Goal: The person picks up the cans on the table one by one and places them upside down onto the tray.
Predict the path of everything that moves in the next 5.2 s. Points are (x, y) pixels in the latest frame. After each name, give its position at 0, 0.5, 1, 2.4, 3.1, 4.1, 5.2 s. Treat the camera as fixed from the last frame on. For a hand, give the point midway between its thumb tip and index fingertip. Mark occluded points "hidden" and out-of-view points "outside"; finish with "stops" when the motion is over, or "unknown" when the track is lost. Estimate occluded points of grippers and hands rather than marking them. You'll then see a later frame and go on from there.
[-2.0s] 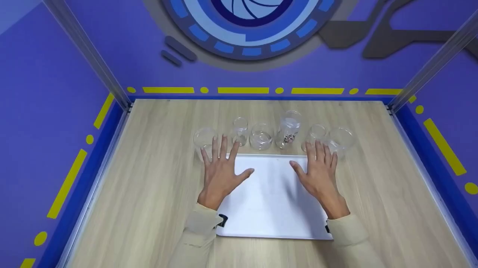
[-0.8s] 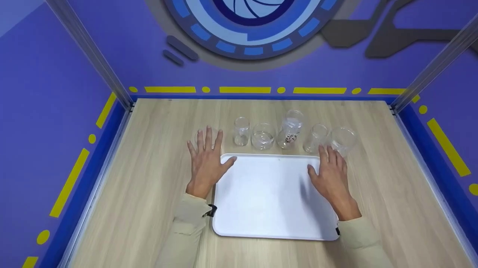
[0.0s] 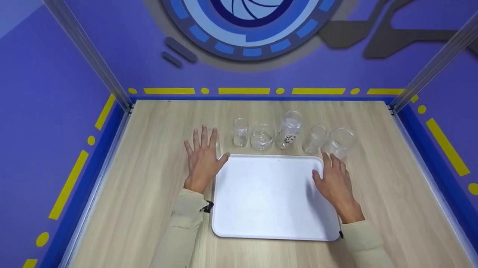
left hand: (225, 144) (222, 141) (219, 138) (215, 137) stops
right hand: (322, 164) (325, 168) (329, 173) (330, 183) stops

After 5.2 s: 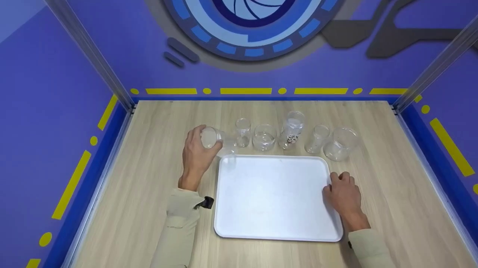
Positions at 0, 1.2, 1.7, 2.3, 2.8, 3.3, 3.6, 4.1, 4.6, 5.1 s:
clear plastic can: (219, 142) (234, 147) (245, 150) (250, 152) (252, 152) (254, 153) (256, 155) (259, 156) (262, 158) (265, 159)
left hand: (216, 136) (224, 142) (232, 146) (235, 148) (236, 148) (238, 149) (240, 149) (242, 150) (245, 152) (248, 152)
right hand: (332, 185) (333, 185) (333, 184) (335, 183) (331, 171) (319, 164) (309, 162) (299, 159) (293, 158) (291, 156)

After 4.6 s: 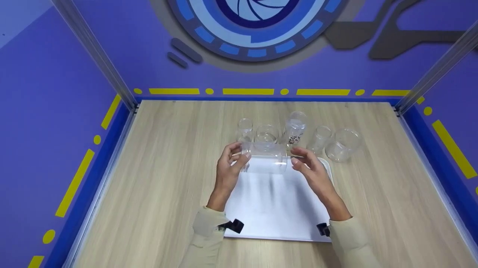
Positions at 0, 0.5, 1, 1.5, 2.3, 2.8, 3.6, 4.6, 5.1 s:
clear plastic can: (264, 158) (267, 159) (270, 160) (272, 161) (278, 161) (280, 161) (282, 163) (289, 164) (293, 166)
left hand: (248, 151) (251, 152) (253, 154) (255, 155) (243, 153) (234, 156) (226, 164) (226, 172) (225, 174)

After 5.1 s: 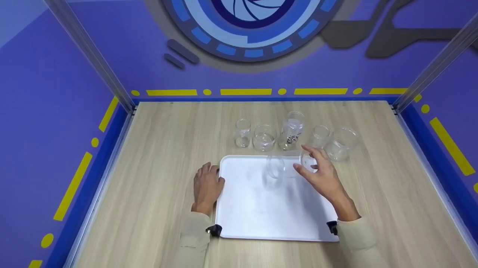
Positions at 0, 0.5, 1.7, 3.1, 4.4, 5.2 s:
clear plastic can: (291, 165) (296, 164) (303, 165) (310, 164) (314, 164) (314, 165)
right hand: (301, 159) (304, 158) (308, 157) stops

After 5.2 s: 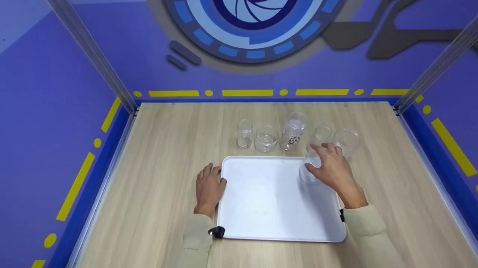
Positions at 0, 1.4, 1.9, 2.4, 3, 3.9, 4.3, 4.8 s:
right hand: (312, 158) (330, 146) (334, 146) (337, 144) (339, 141) (342, 136) stops

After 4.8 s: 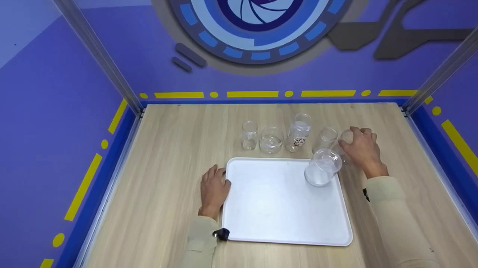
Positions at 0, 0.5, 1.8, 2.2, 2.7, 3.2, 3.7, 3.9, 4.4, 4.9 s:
clear plastic can: (347, 145) (347, 145) (355, 144) (359, 145) (363, 147) (365, 143) (360, 140) (356, 139) (345, 142) (334, 145)
right hand: (348, 137) (349, 137) (365, 134) (374, 135) (383, 139) (387, 139) (379, 135) (375, 135) (363, 138) (353, 142)

